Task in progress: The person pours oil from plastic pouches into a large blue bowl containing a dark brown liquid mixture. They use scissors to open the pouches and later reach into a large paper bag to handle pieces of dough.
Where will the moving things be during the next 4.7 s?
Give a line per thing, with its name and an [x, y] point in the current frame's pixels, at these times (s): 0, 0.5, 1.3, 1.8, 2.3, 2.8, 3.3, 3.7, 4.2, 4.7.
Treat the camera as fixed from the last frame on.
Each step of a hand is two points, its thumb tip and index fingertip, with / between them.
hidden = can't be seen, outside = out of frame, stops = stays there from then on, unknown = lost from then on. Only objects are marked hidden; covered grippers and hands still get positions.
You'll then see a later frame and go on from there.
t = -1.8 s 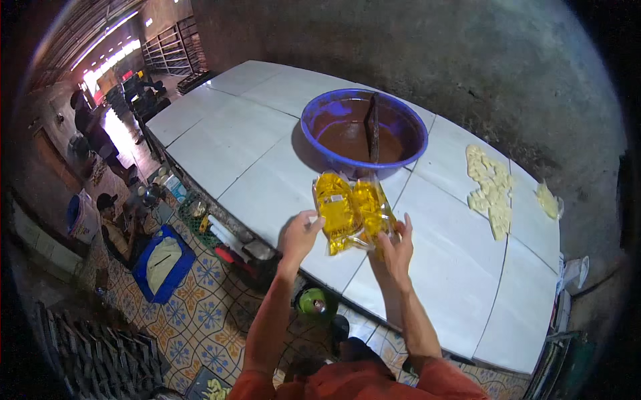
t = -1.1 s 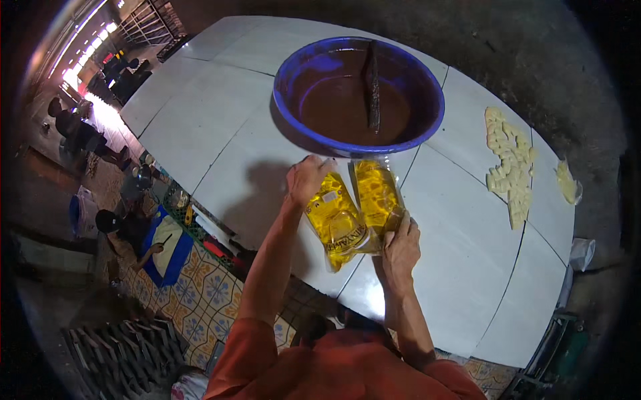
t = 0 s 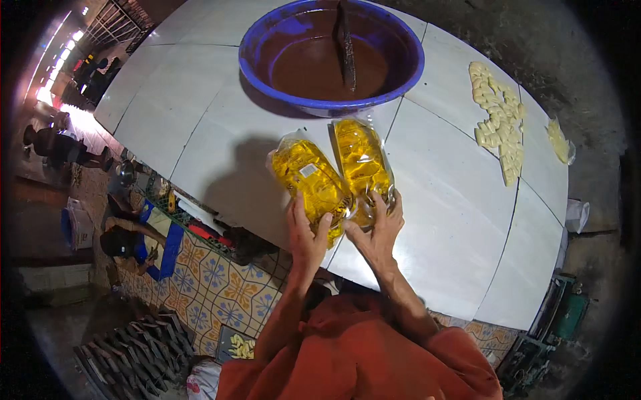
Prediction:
clear pouch of yellow oil: [311, 184] [312, 171] [474, 266] [512, 348] outside [428, 366] [414, 321] [418, 316] [411, 317] [411, 317]
clear pouch of yellow oil: [363, 165] [354, 152] [487, 255] [522, 338] [476, 396] [431, 359] [415, 313] [421, 304] [412, 302] [412, 302]
large blue plastic bowl: [332, 55] [332, 55] [331, 61] [328, 165] [327, 332] [361, 350] [364, 321] [368, 315] [366, 322] [366, 322]
long dark stirring paddle: [347, 46] [347, 46] [347, 46] [352, 141] [344, 301] [364, 332] [369, 307] [373, 299] [365, 307] [365, 307]
left hand: [328, 217]/[298, 195] [339, 215]/[325, 196] [314, 110]/[305, 105] [293, 273]/[284, 259] [304, 391]/[299, 387] [349, 383]/[347, 382] [351, 348]/[351, 347] [360, 342]/[357, 342] [352, 353]/[349, 349] [356, 377]/[355, 382]
right hand: [343, 225]/[376, 192] [355, 187]/[359, 189] [513, 261]/[498, 259] [535, 359]/[545, 345] [502, 392]/[502, 389] [441, 358]/[441, 360] [427, 316]/[424, 315] [436, 308]/[433, 308] [430, 308]/[432, 306] [475, 352]/[473, 353]

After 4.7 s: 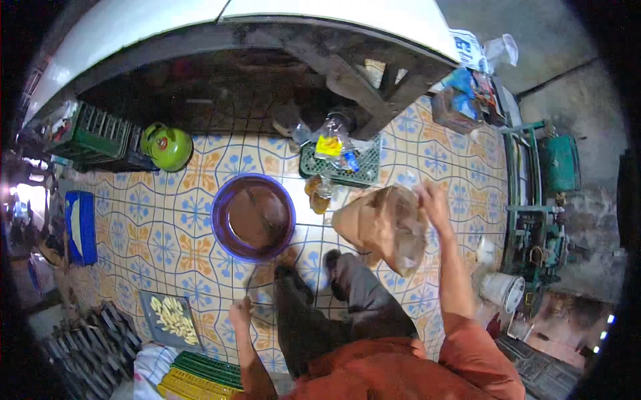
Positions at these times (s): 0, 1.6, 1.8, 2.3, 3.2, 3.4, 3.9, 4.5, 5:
metal scissors with dark handles: hidden hidden hidden hidden hidden hidden [455, 148] [414, 210] [420, 204]
left hand: [247, 294]/[249, 304] [473, 133]/[470, 136] [480, 120]/[476, 126] [478, 206]/[477, 210] [500, 210]/[501, 215] [504, 226]/[503, 229] [470, 260]/[464, 262] [399, 257]/[383, 259] [375, 253]/[372, 254]
right hand: [418, 187]/[420, 195] [525, 175]/[524, 176] [510, 138]/[509, 141] [486, 98]/[487, 94] [502, 102]/[503, 101] [502, 106]/[502, 103] [465, 156]/[458, 145] [417, 222]/[425, 200] [424, 217]/[430, 205]

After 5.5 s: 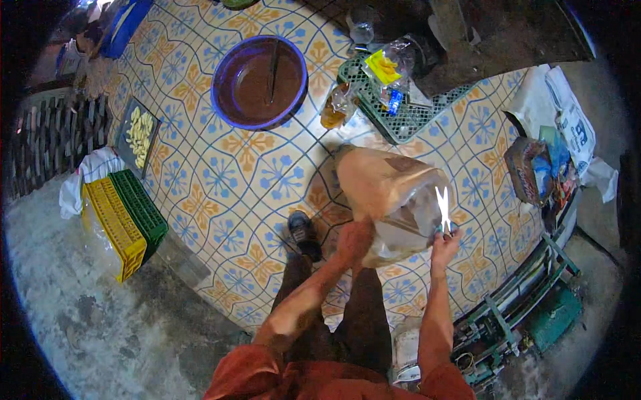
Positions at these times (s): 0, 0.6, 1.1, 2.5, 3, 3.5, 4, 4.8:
clear pouch of yellow oil: [335, 113] [335, 113] [335, 113] [300, 138] [300, 148] [299, 145] [302, 143] [292, 144]
clear pouch of yellow oil: [342, 98] [342, 98] [342, 98] [368, 134] [363, 148] [363, 148] [363, 148] [371, 142]
metal scissors with dark handles: [445, 217] [461, 250] [377, 126] [400, 138] [344, 126] [329, 113] [330, 109] [405, 148]
large brown paper bag: [393, 203] [407, 213] [375, 202] stops
left hand: [371, 229]/[367, 226] [325, 196]/[322, 192] [327, 117]/[326, 103] [294, 137]/[290, 139] [291, 144]/[293, 146] [288, 140]/[284, 144] [287, 142]/[290, 139] [272, 139]/[278, 140]
right hand: [441, 233]/[454, 227] [452, 249]/[471, 249] [363, 130]/[382, 131] [387, 149]/[405, 153] [326, 130]/[330, 127] [319, 124]/[319, 123] [320, 120]/[325, 118] [390, 142]/[404, 156]

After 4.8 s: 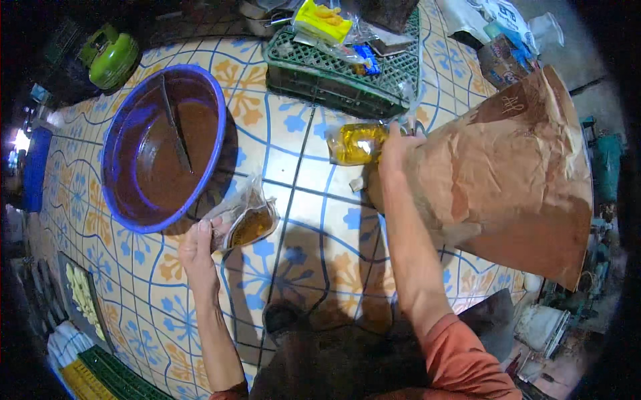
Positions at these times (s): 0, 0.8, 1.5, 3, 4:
clear pouch of yellow oil: [245, 218] [248, 215] [238, 221] [249, 219] [278, 197]
clear pouch of yellow oil: [361, 143] [366, 147] [313, 170] [349, 109] [349, 109]
metal scissors with dark handles: [410, 116] [426, 111] [366, 112] [258, 100] [322, 151]
left hand: [201, 224]/[215, 222] [217, 220]/[226, 221] [227, 224]/[216, 221] [220, 224]/[235, 218] [258, 219]/[270, 228]
right hand: [386, 123]/[415, 129] [402, 129]/[414, 126] [361, 129]/[378, 121] [237, 124]/[241, 129] [307, 169]/[307, 163]

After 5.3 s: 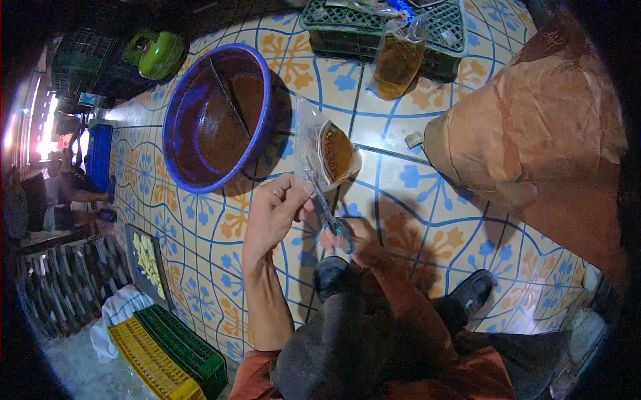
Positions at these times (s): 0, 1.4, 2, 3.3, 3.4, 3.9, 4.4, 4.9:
clear pouch of yellow oil: [329, 150] [326, 154] [327, 151] [327, 157] [327, 157] [331, 165] [349, 160] [394, 164]
large blue plastic bowl: [216, 118] [216, 118] [216, 118] [216, 118] [216, 118] [210, 124] [237, 140] [284, 183]
long dark stirring paddle: [229, 96] [229, 96] [229, 96] [229, 96] [229, 96] [229, 96] [242, 117] [273, 156]
metal scissors with dark handles: [329, 215] [318, 190] [317, 187] [406, 163] [371, 182] [371, 182] [371, 182] hidden
left hand: [310, 184]/[309, 196] [309, 189]/[322, 183] [312, 190]/[323, 197] [327, 220]/[331, 208] [343, 228]/[345, 220] [257, 175]/[241, 168] [286, 193]/[274, 184] [363, 242]/[350, 230]
right hand: [328, 231]/[327, 239] [332, 197]/[342, 217] [327, 204]/[334, 216] [419, 160]/[415, 146] [375, 144]/[351, 117] [337, 144]/[335, 141] [376, 143]/[381, 140] [415, 135]/[438, 131]

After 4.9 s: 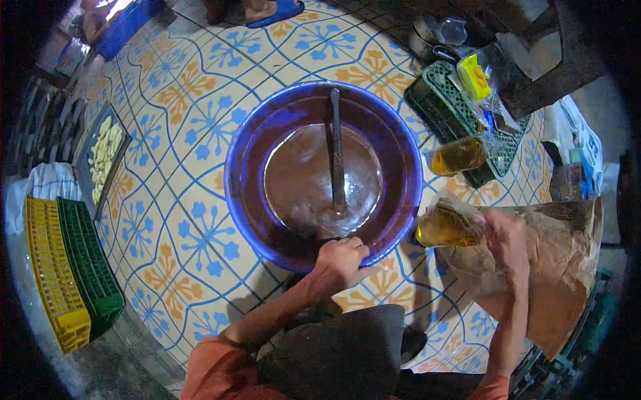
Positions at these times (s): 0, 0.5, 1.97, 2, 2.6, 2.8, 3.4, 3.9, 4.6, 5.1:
clear pouch of yellow oil: [450, 225] [458, 238] [425, 247] [426, 247] [419, 248] [420, 248] [419, 242] [416, 236] [418, 241] [414, 245]
long dark stirring paddle: [337, 150] [337, 152] [253, 134] stops
left hand: [374, 267]/[365, 251] [348, 130]/[334, 135] [441, 288]/[441, 257] [441, 288]/[442, 258] [433, 286]/[440, 262] [432, 287]/[441, 263] [437, 290]/[441, 263] [438, 291]/[443, 273] [437, 291]/[441, 273] [435, 281]/[440, 268]
right hand: [478, 217]/[489, 223] [496, 239]/[504, 244] [424, 204]/[436, 197] [421, 204]/[433, 197] [400, 193]/[408, 187] [400, 189]/[406, 182] [393, 185]/[400, 178] [391, 180]/[398, 169] [389, 176]/[394, 168] [426, 217]/[432, 196]

